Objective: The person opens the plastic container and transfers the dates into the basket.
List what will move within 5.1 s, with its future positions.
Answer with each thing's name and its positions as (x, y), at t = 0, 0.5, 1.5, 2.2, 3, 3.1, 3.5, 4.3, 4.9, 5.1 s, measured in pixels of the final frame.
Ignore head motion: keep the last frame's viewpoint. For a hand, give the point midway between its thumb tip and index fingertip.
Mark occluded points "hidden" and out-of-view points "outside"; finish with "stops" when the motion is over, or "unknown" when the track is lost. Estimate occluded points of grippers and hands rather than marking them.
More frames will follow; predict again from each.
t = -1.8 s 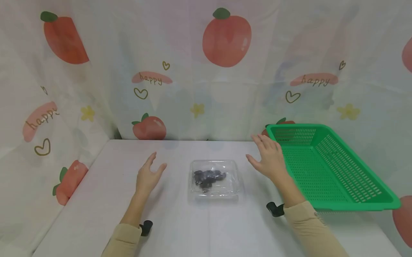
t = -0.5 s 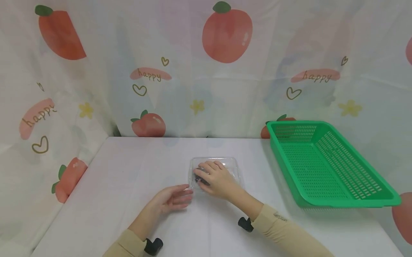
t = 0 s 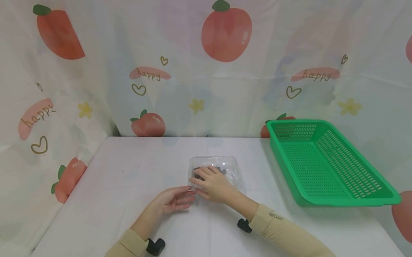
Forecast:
right hand: (200, 185) (200, 186) (201, 185) (202, 186) (204, 166) (204, 161) (204, 144) (216, 130) (217, 134) (215, 136)

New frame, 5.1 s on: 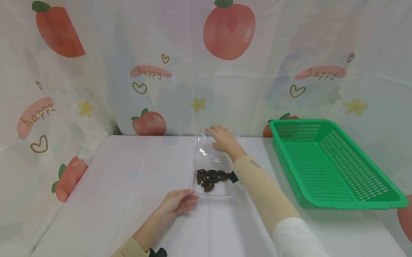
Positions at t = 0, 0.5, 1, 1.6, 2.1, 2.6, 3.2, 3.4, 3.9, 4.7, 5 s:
dark brown date: (224, 177) (224, 177) (224, 177) (224, 177) (224, 177) (224, 177) (222, 177) (222, 177) (223, 175) (241, 162) (260, 158)
left hand: (202, 191) (202, 191) (202, 191) (197, 180) stops
right hand: (216, 136) (215, 140) (218, 137) (221, 148) (230, 170) (233, 175) (233, 175) (233, 176) (232, 175) (255, 164) (272, 160)

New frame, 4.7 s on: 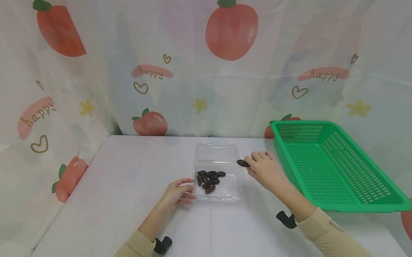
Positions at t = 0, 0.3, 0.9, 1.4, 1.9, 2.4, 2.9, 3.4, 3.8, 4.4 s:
dark brown date: (243, 163) (262, 159) (293, 157) (301, 164) (303, 170) (304, 177) (312, 192) stops
right hand: (256, 165) (274, 162) (302, 161) (309, 166) (310, 171) (309, 174) (308, 167) (285, 158) (255, 165) (228, 178)

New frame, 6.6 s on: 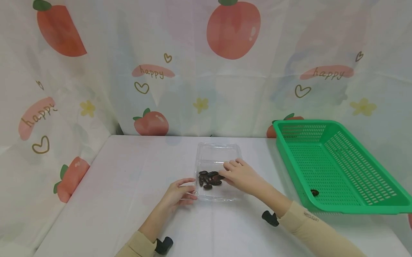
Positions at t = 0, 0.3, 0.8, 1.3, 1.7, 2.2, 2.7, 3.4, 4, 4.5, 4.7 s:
dark brown date: (218, 178) (230, 173) (259, 164) (292, 157) (306, 162) (306, 173) (310, 183) stops
right hand: (231, 177) (242, 173) (268, 165) (301, 161) (315, 166) (315, 175) (316, 176) (292, 160) (247, 170) (229, 179) (227, 180)

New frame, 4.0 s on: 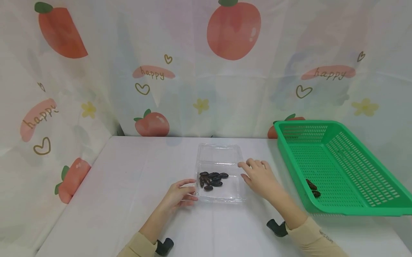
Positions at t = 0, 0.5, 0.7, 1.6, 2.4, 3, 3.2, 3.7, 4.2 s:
dark brown date: (218, 184) (218, 184) (218, 184) (217, 183) (218, 181) (238, 168) (247, 165) (270, 160) (294, 160)
right hand: (248, 171) (230, 180) (228, 181) (226, 183) (228, 180) (251, 170) (260, 167) (283, 163) (305, 164)

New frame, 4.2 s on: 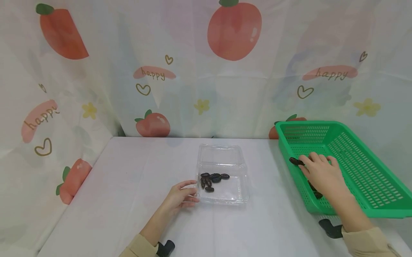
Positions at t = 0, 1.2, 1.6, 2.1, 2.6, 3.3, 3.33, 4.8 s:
dark brown date: (295, 161) (320, 175) (342, 194) stops
dark brown date: (210, 189) (210, 189) (210, 189) (210, 189) (210, 189) (210, 189) (210, 189) (215, 176)
right hand: (307, 165) (330, 175) (329, 173) (300, 160) (256, 166) (221, 183) (221, 184) (227, 178)

